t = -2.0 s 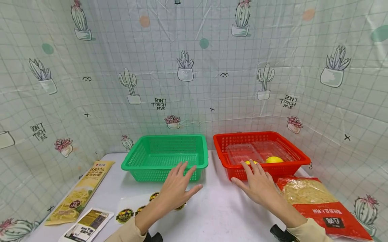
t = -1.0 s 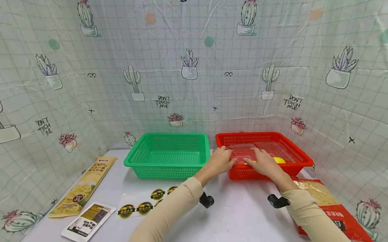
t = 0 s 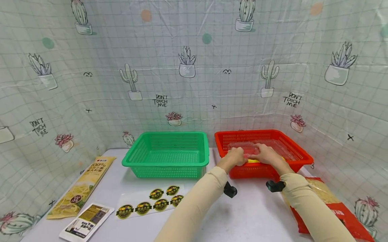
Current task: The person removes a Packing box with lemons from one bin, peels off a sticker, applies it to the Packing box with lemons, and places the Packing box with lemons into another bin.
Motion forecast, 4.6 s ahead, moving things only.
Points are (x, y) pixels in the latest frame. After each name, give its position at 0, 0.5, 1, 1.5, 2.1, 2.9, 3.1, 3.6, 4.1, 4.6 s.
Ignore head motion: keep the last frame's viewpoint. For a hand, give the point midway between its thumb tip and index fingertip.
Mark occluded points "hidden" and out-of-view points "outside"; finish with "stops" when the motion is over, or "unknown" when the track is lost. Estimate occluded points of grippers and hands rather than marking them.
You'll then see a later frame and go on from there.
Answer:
clear plastic box with a lemon: (246, 151) (245, 150) (245, 150) (243, 148) (243, 145) (238, 143) (234, 143) (230, 146) (228, 156) (225, 163)
left hand: (245, 159) (245, 158) (245, 157) (241, 153) (237, 142) (228, 134) (224, 133) (215, 137) (213, 147) (208, 152)
right hand: (251, 151) (250, 152) (249, 150) (248, 146) (248, 140) (244, 134) (242, 135) (240, 132) (235, 138) (232, 144)

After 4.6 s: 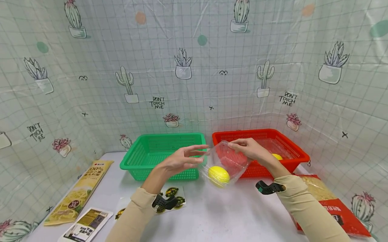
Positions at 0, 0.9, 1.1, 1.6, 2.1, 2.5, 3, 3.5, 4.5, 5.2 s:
clear plastic box with a lemon: (224, 164) (216, 172) (215, 173) (214, 181) (213, 189) (213, 194) stops
left hand: (207, 153) (192, 157) (191, 157) (192, 166) (193, 174) (193, 177) (193, 178) (193, 178) (164, 184) (153, 196)
right hand: (230, 145) (229, 153) (229, 157) (229, 166) (229, 174) (228, 179) (227, 180) (227, 180) (224, 185) (224, 185)

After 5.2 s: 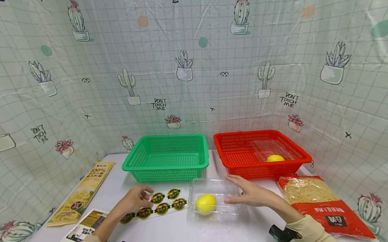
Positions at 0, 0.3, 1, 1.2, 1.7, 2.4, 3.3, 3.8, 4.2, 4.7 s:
black and gold sticker: (158, 198) (158, 198) (158, 198) (158, 198) (158, 198) (158, 198) (159, 198) (158, 193) (168, 191) (192, 189)
left hand: (155, 198) (155, 197) (155, 197) (156, 196) (157, 196) (156, 196) (156, 194) (158, 189) (169, 185) (193, 182)

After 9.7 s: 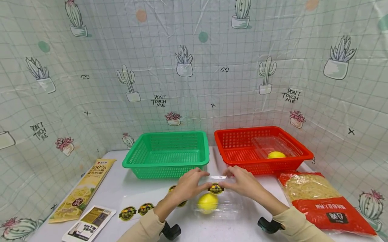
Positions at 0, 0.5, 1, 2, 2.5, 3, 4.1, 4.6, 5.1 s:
left hand: (212, 179) (214, 179) (214, 181) (213, 180) (214, 181) (213, 179) (215, 182) (207, 179) (200, 179)
right hand: (222, 179) (222, 181) (221, 182) (222, 182) (221, 183) (221, 181) (220, 183) (227, 184) (234, 191)

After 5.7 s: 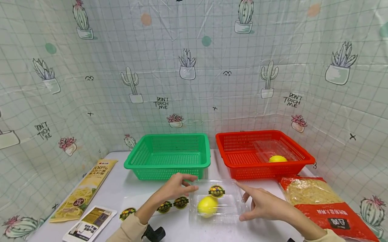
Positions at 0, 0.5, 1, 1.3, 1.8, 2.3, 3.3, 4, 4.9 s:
clear plastic box with a lemon: (216, 200) (213, 192) (209, 182) (206, 176) (200, 163) (196, 153) (191, 146) (188, 148) (184, 152)
black and gold sticker: (216, 191) (213, 185) (207, 173) (203, 167) (198, 155) (194, 143) (189, 138) (186, 142) (184, 147)
left hand: (199, 182) (196, 177) (193, 167) (191, 163) (184, 154) (182, 146) (179, 141) (177, 144) (175, 150)
right hand: (237, 197) (236, 190) (233, 178) (228, 170) (221, 155) (214, 145) (207, 142) (197, 149) (191, 156)

